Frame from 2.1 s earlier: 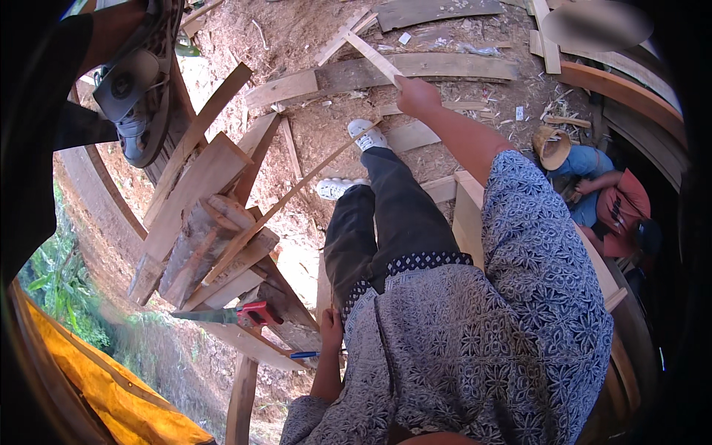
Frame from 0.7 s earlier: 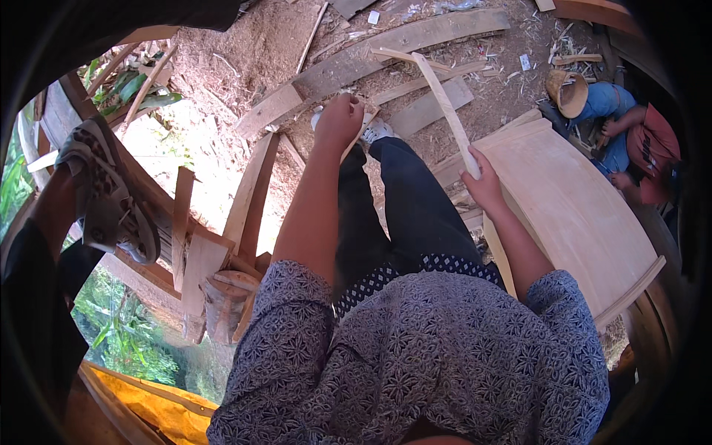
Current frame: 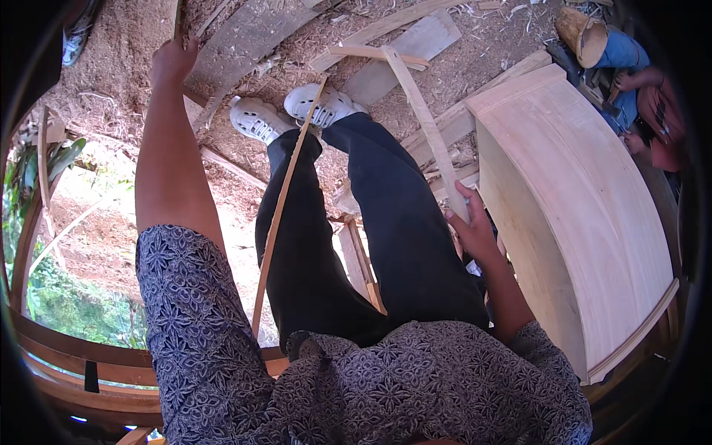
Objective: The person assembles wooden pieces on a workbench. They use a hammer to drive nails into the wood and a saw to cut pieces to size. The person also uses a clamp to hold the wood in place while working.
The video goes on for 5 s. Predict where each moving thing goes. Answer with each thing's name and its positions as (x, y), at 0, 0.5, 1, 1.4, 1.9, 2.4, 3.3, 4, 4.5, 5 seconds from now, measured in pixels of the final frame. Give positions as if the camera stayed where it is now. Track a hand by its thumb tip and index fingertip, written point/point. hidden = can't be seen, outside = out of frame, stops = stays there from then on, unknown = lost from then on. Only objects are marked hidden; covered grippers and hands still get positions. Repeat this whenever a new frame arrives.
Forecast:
T-shaped wooden square: (424, 117) (432, 121) (532, 166) (515, 284) outside (482, 431) (518, 392) (511, 437) outside outside
notched wooden strip: (178, 20) (232, 112) (493, 417) outside (346, 408) (319, 414) (372, 407) (323, 432) hidden hidden
left hand: (198, 39)/(182, 42) (227, 174)/(185, 133) (424, 443)/(429, 435) outside (385, 402)/(375, 391) (357, 408)/(338, 402) (391, 398)/(360, 401) (338, 413)/(307, 423) outside unknown
right hand: (448, 215)/(456, 187) (435, 174)/(448, 151) (524, 196)/(530, 193) (616, 264)/(630, 258) unknown

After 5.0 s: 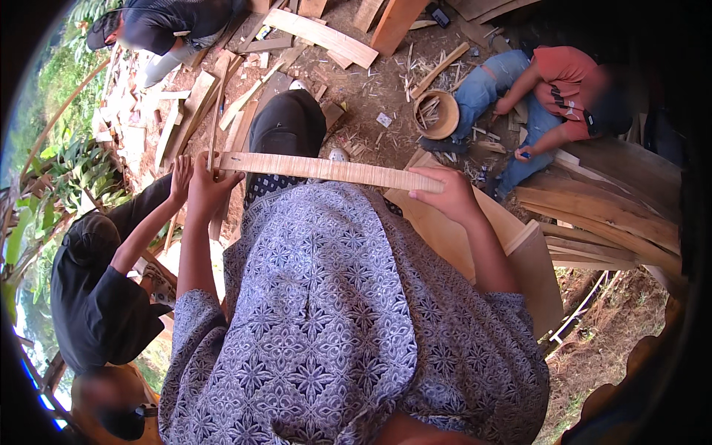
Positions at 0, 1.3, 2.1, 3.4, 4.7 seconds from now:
T-shaped wooden square: (328, 170) (279, 127) (258, 103) (171, 172) (145, 259)
notched wooden strip: (216, 120) (191, 152) (185, 134) (135, 269) (173, 364)
left hand: (241, 174)/(216, 157) (226, 155)/(206, 165) (221, 133)/(202, 141) (153, 263)/(165, 249) (185, 315)/(187, 320)
right hand: (412, 196)/(413, 170) (331, 17)/(334, 17) (316, 18)/(320, 18) (184, 73)/(201, 74) (101, 212)/(109, 205)

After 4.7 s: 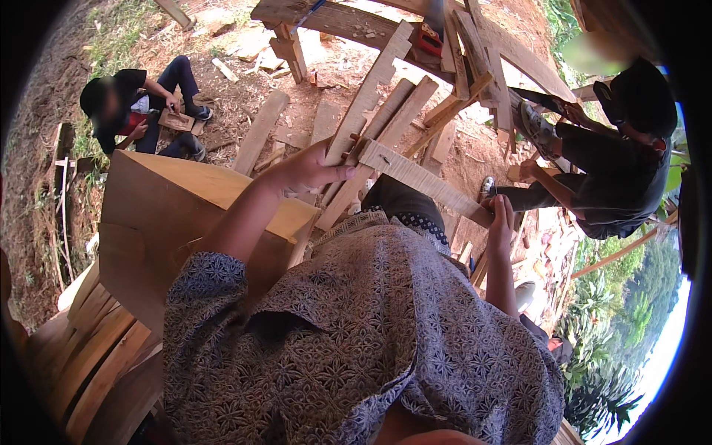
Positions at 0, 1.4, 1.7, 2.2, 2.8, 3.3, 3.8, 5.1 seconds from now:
T-shaped wooden square: (425, 182) (413, 90) (395, 90) (393, 94) (389, 97) (385, 97) (382, 98) (394, 101)
notched wooden strip: (369, 91) (356, 35) (361, 44) (365, 48) (364, 51) (366, 48) (368, 47) (357, 62)
left hand: (352, 175)/(362, 148) (340, 52)/(337, 53) (337, 59)/(334, 59) (338, 62)/(337, 57) (337, 63)/(336, 53) (354, 70)/(351, 45) (351, 69)/(349, 47) (333, 93)/(323, 73)
right hand: (500, 196)/(491, 204) (465, 96)/(459, 107) (448, 111)/(442, 121) (443, 128)/(436, 138) (437, 135)/(428, 144) (431, 139)/(423, 148) (428, 138)/(419, 146) (436, 145)/(432, 156)

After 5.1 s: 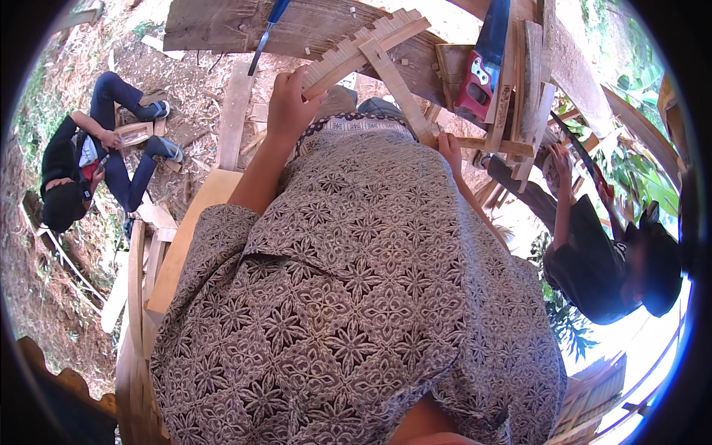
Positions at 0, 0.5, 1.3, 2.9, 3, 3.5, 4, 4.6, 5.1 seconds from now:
T-shaped wooden square: (398, 89) (392, 90) (436, 77) (415, 63) (416, 64) (420, 67) (424, 64) (416, 64) (404, 70)
notched wooden strip: (350, 46) (349, 44) outside outside outside outside outside outside outside
left hand: (325, 96)/(305, 67) (321, 96)/(300, 67) (413, 27)/outside outside outside outside outside outside (258, 3)/(297, 2)
right hand: (443, 132)/(436, 139) (439, 131)/(432, 137) (432, 127)/(416, 124) (436, 116)/(430, 110) (438, 116)/(433, 109) (435, 119)/(432, 111) (436, 115)/(433, 108) (436, 115)/(429, 111) (436, 119)/(428, 118)

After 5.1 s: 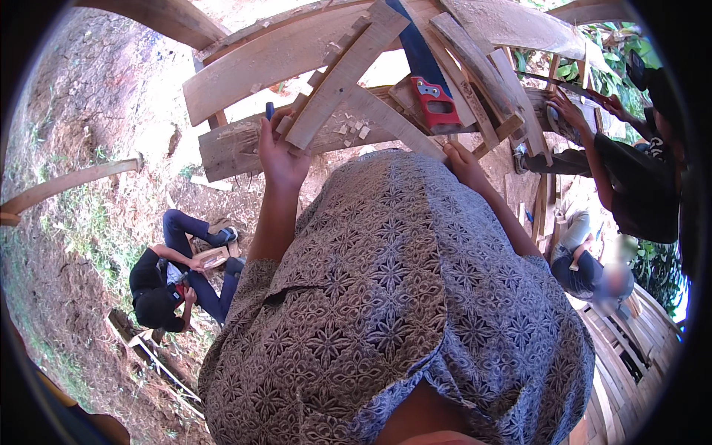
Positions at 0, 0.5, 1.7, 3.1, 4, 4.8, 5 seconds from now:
T-shaped wooden square: (389, 120) (385, 131) (382, 146) (393, 131) (361, 150) (365, 155) (372, 152)
notched wooden strip: (325, 67) (309, 91) (304, 117) (342, 87) (301, 108) (315, 114) (321, 112)
left hand: (257, 121)/(283, 109) (308, 115)/(328, 118) (302, 47)/(355, 82) (318, 124)/(317, 90) (314, 152)/(287, 124) (321, 152)/(303, 126) (328, 148)/(310, 125)
right hand: (445, 146)/(441, 151) (447, 147)/(443, 152) (447, 150)/(446, 156) (453, 150)/(452, 156) (425, 154)/(423, 162) (418, 157)/(418, 162) (423, 159)/(424, 163)

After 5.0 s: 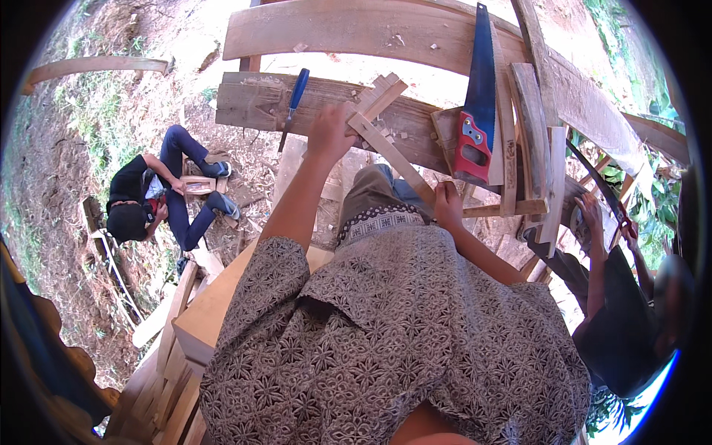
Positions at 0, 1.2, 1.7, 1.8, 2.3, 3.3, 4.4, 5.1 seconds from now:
T-shaped wooden square: (394, 158) (398, 158) (413, 152) (413, 150) (423, 141) (437, 148) (430, 136) (431, 139)
notched wooden strip: (364, 100) (342, 100) (344, 98) (345, 96) (348, 101) (343, 128) (346, 106) (347, 99)
left hand: (354, 135)/(347, 106) (337, 134)/(326, 106) (343, 133)/(327, 105) (346, 133)/(329, 106) (356, 133)/(335, 107) (412, 168)/(413, 156) (355, 145)/(327, 129) (360, 136)/(333, 117)
right hand: (438, 184)/(438, 188) (435, 204)/(439, 200) (466, 190)/(470, 186) (469, 184)/(474, 183) (488, 164)/(493, 164) (420, 169)/(425, 163) (462, 150)/(464, 153) (520, 163)/(516, 168)

